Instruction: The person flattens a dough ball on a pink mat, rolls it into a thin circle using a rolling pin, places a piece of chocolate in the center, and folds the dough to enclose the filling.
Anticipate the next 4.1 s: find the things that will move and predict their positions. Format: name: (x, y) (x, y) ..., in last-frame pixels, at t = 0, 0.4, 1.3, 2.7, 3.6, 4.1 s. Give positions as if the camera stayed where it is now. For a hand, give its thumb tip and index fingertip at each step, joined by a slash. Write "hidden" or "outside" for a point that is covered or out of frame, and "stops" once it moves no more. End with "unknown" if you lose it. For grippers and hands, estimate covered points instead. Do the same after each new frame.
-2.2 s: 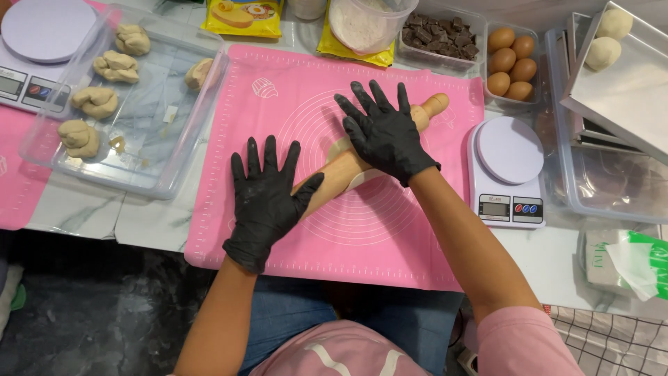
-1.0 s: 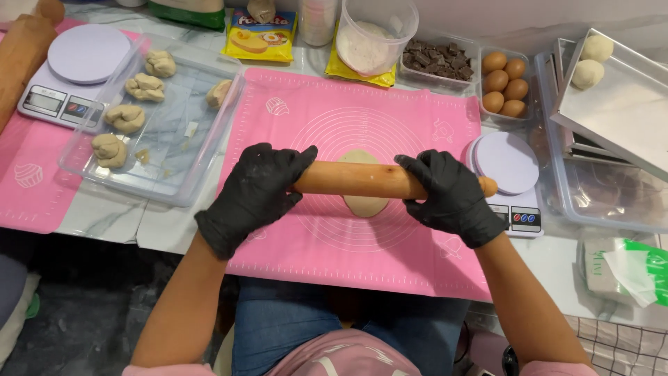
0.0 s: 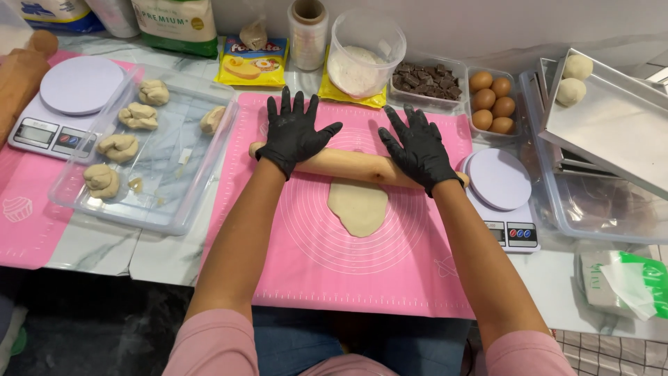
wooden rolling pin: (360, 167) (357, 194) (362, 171) (358, 204) (356, 237) (356, 225)
left hand: (341, 125)/(315, 98) (339, 197)/(323, 144) (357, 130)/(329, 104) (336, 199)/(321, 159) (338, 287)/(311, 223) (341, 255)/(319, 196)
right hand: (384, 139)/(389, 110) (376, 200)/(381, 162) (388, 148)/(393, 127) (382, 209)/(390, 175) (371, 257)/(385, 213) (378, 238)/(391, 195)

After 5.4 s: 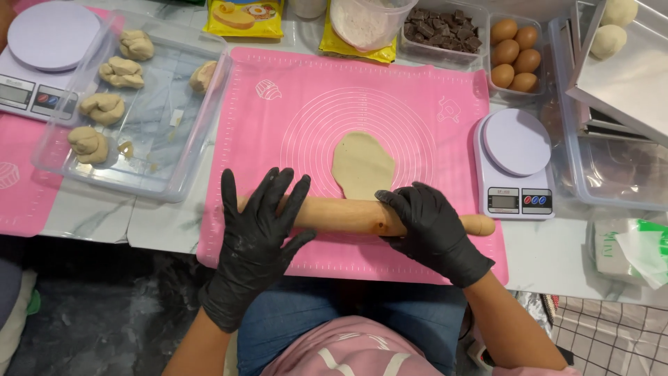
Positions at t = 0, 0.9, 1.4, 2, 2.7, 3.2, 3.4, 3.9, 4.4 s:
wooden rolling pin: (357, 217) (370, 176) (351, 172) (368, 179) (321, 175) (365, 178) (377, 179) (343, 170) (324, 165)
left hand: (316, 225)/(307, 180) (359, 248)/(351, 212) (353, 250)/(318, 206) (392, 268)/(371, 215) (335, 248)/(293, 209) (391, 269)/(370, 215) (402, 275)/(392, 223) (355, 255)/(323, 205) (320, 225)/(292, 168)
right hand: (388, 223)/(382, 193) (391, 149)/(358, 139) (307, 145)/(292, 110) (345, 150)/(333, 115) (242, 151)/(232, 121) (333, 143)/(325, 102) (373, 142)/(372, 102) (297, 130)/(289, 95) (400, 59)/(387, 46)

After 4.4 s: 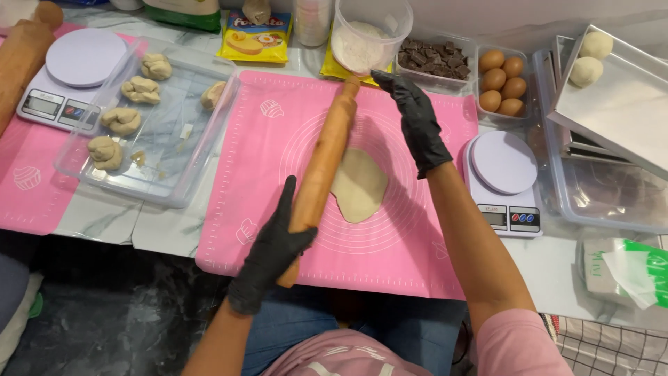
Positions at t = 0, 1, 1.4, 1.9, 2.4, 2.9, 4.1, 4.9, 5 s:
wooden rolling pin: (320, 175) (358, 175) (342, 179) (317, 157) (337, 172) (330, 168) (307, 149) (359, 189) (355, 187)
left hand: (314, 231)/(291, 178) (322, 244)/(319, 190) (309, 223)/(297, 187) (274, 174)/(253, 144) (318, 222)/(298, 181) (318, 215)/(285, 164) (276, 220)/(265, 189) (297, 251)/(305, 187) (282, 226)/(305, 166)
right hand: (392, 83)/(380, 71) (386, 144)/(373, 127) (365, 153)/(349, 128) (308, 106)/(307, 76) (353, 139)/(340, 112) (336, 130)/(329, 103) (355, 190)/(352, 152) (411, 159)/(402, 128) (408, 182)/(414, 147)

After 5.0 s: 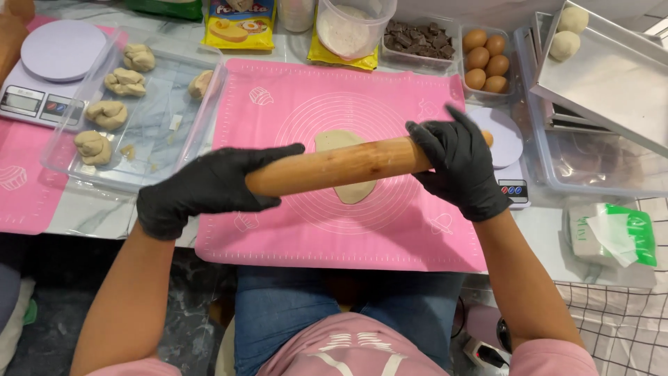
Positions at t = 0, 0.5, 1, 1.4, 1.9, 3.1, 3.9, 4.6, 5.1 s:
wooden rolling pin: (350, 165) (347, 169) (365, 157) (383, 153) (385, 143) (430, 159) (444, 169) stops
left hand: (281, 205)/(300, 147) (314, 148)/(339, 120) (379, 121)/(376, 99) (376, 95)/(375, 88) (394, 75)/(387, 80) (360, 183)/(364, 139) (356, 159)/(356, 116) (355, 168)/(358, 125) (346, 148)/(339, 115)
right hand: (401, 160)/(406, 123) (378, 215)/(393, 174) (411, 181)/(433, 148) (459, 155)/(456, 146) (410, 185)/(419, 146) (435, 198)/(457, 170) (450, 203)/(477, 178) (417, 137)/(422, 107) (393, 37)/(401, 34)

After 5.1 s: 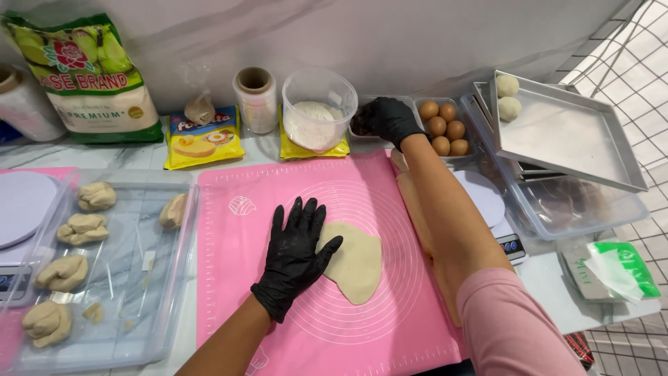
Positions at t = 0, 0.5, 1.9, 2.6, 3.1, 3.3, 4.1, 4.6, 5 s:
left hand: (340, 242)/(324, 209) (334, 231)/(323, 210) (320, 226)/(318, 214) (329, 224)/(319, 217) (333, 225)/(325, 220) (336, 225)/(331, 219) (352, 255)/(351, 240) (356, 253)/(351, 240) (354, 252)/(348, 245)
right hand: (356, 122)/(362, 117) (375, 94)/(382, 90) (351, 260)/(349, 257) (348, 227)/(342, 215) (339, 230)/(334, 216) (339, 230)/(337, 222) (359, 249)/(355, 244) (371, 257)/(362, 250) (372, 240)/(368, 227)

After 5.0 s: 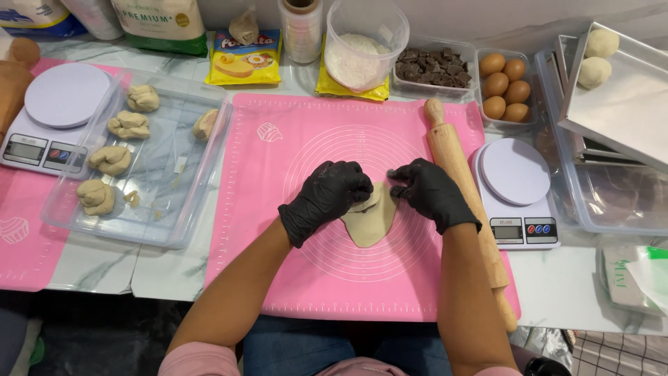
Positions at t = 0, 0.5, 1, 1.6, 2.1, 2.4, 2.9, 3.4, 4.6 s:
right hand: (391, 194)/(391, 181) (381, 193)/(381, 187) (376, 195)/(377, 187) (383, 206)/(366, 192) (402, 209)/(392, 201) (393, 220)/(399, 211) (389, 220)/(383, 206) (387, 218)/(381, 206) (363, 197)/(370, 177)

